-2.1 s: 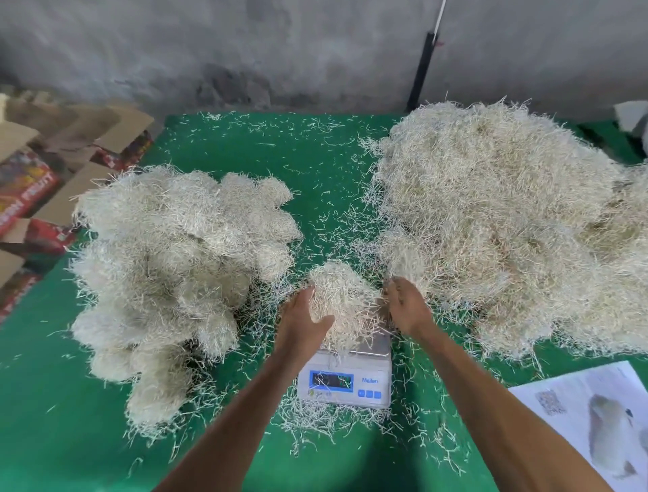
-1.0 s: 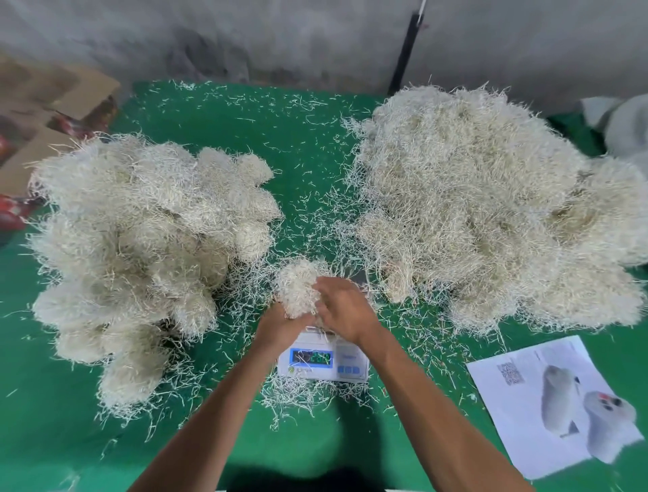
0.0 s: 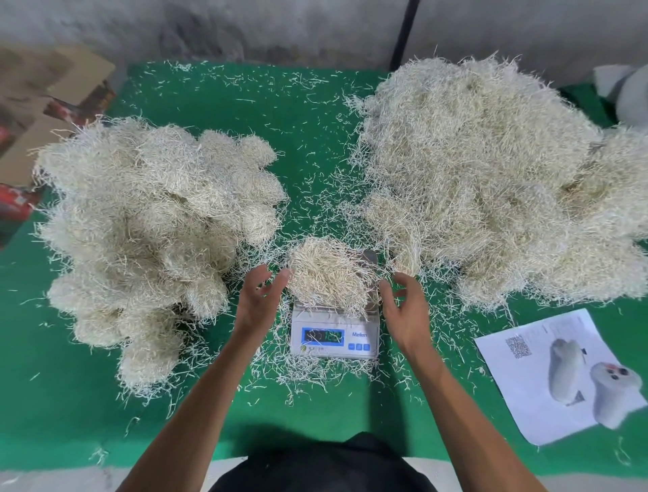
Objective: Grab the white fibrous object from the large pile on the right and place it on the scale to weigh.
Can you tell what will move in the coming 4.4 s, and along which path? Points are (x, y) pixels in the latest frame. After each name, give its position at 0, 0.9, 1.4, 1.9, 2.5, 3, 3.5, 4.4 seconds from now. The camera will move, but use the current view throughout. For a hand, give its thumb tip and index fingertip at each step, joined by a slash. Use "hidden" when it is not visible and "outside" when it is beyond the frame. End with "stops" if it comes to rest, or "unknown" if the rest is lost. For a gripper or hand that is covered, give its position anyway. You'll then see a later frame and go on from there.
clump of white fibrous shreds: (328, 275) (328, 227) (283, 209) (308, 210) (343, 217) (322, 227) (314, 258) (327, 269)
left hand: (288, 270)/(272, 265) (338, 219)/(292, 214) (286, 190)/(271, 199) (295, 195)/(301, 205) (341, 208)/(342, 218) (317, 199)/(335, 230) (276, 268)/(279, 275) (267, 270)/(267, 270)
right hand: (383, 279)/(397, 272) (347, 201)/(348, 220) (419, 178)/(413, 178) (432, 186)/(432, 191) (430, 191)/(438, 185) (324, 224)/(324, 215) (319, 270)/(328, 231) (390, 255)/(388, 255)

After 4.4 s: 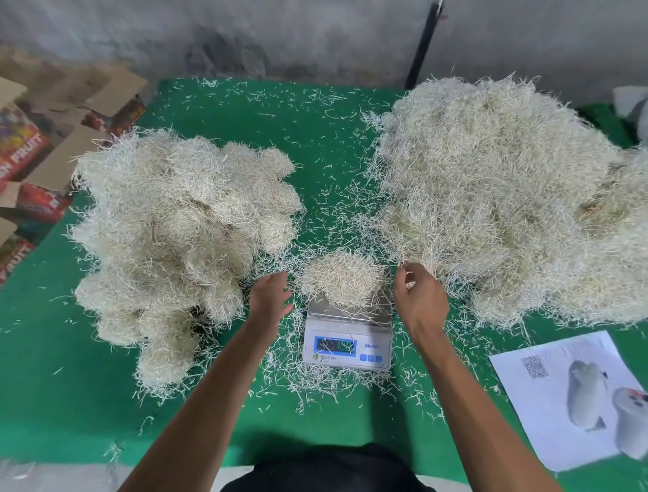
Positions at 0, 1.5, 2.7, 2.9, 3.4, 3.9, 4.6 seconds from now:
clump of white fibrous shreds: (342, 279) (236, 202) (162, 148) (162, 148) hidden hidden hidden
clump of white fibrous shreds: hidden hidden hidden hidden hidden (406, 217) (401, 190)
left hand: (284, 277)/(284, 278) (217, 201)/(239, 197) (88, 169)/(93, 160) (147, 155)/(155, 148) (385, 189)/(362, 173) (420, 206)/(391, 207) (437, 175)/(424, 178)
right hand: (405, 267)/(403, 267) (230, 209)/(231, 179) (142, 96)/(164, 118) (190, 102)/(188, 118) (401, 201)/(410, 188) (399, 244)/(414, 232) (434, 211)/(437, 209)

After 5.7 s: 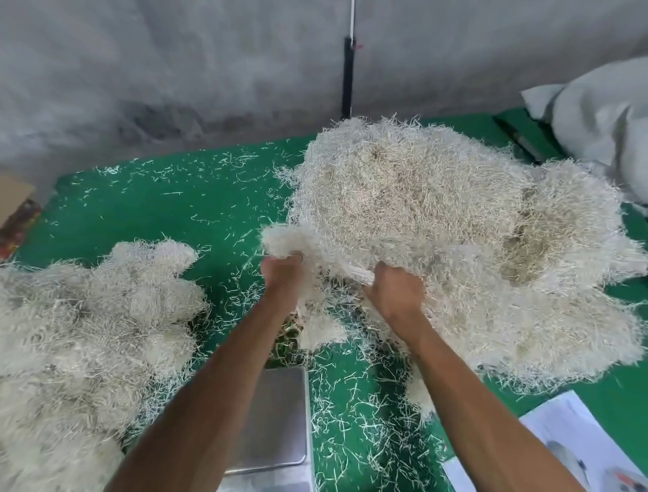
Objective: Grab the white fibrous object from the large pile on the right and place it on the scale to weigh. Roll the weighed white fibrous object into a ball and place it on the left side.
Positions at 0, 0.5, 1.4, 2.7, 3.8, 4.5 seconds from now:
clump of white fibrous shreds: (306, 279) (306, 296) (294, 310) (210, 397) (204, 455) (204, 455)
left hand: (299, 260)/(291, 262) (295, 281)/(288, 278) (277, 295)/(263, 294) (193, 394)/(197, 362) (158, 429)/(166, 406) (161, 442)/(167, 423)
right hand: (357, 283)/(376, 280) (371, 288)/(386, 293) (380, 278)/(400, 281) (203, 366)/(258, 330) (269, 428)/(286, 408) (287, 424)/(307, 400)

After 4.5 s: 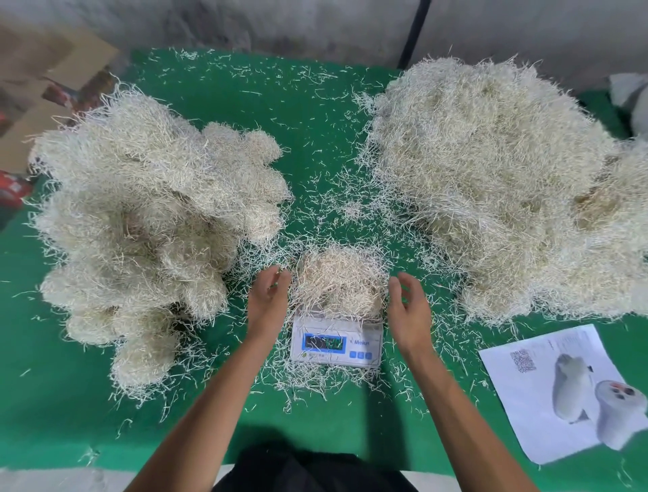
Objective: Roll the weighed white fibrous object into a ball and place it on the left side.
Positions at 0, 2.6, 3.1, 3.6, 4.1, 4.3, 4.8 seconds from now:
clump of white fibrous shreds: (339, 282) (306, 230) (337, 229) (368, 228) (352, 226) (337, 222) (306, 208)
left hand: (288, 270)/(282, 265) (276, 245)/(273, 233) unknown
right hand: (392, 278)/(399, 272) (392, 209)/(389, 206) unknown

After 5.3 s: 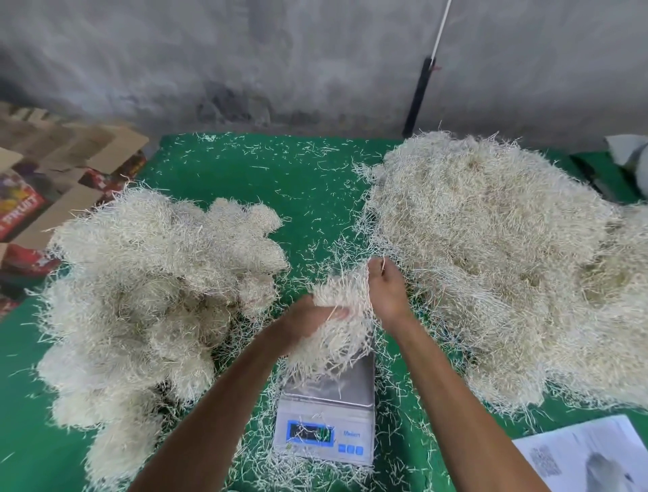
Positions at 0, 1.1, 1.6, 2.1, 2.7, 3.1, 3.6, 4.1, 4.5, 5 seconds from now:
clump of white fibrous shreds: (332, 323) (286, 317) (279, 328) (292, 319) (316, 321) (332, 321) (338, 348) (338, 356) stops
small tuft of white shreds: hidden hidden hidden hidden hidden hidden hidden (423, 373) (444, 390) (474, 364)
left hand: (346, 310)/(324, 313) (271, 289)/(287, 298) (279, 316)/(288, 307) (299, 308)/(288, 311) (321, 292)/(304, 305) (308, 294)/(325, 300) (302, 363)/(293, 347) (282, 366)/(279, 353) (334, 351)/(333, 347) (332, 354)/(335, 367)
right hand: (375, 256)/(370, 259) (417, 274)/(419, 270) (419, 287)/(412, 288) (408, 261)/(398, 276) (338, 314)/(348, 296) (352, 339)/(354, 346) (379, 359)/(382, 331) (402, 384)/(415, 346) (417, 376)/(439, 354) (461, 348)/(474, 337)

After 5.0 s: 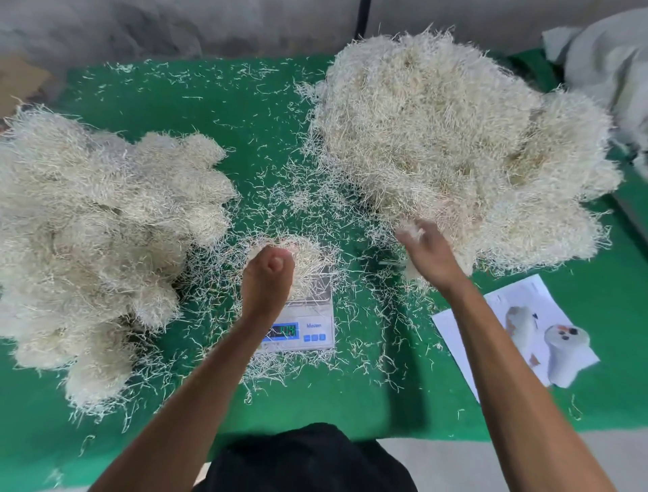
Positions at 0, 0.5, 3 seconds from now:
clump of white fibrous shreds: (299, 266) (299, 266) (91, 185)
left hand: (283, 256)/(287, 266) (262, 258)/(263, 265) (18, 173)/(34, 171)
right hand: (397, 229)/(411, 222) (361, 258)/(364, 255) (71, 208)/(41, 147)

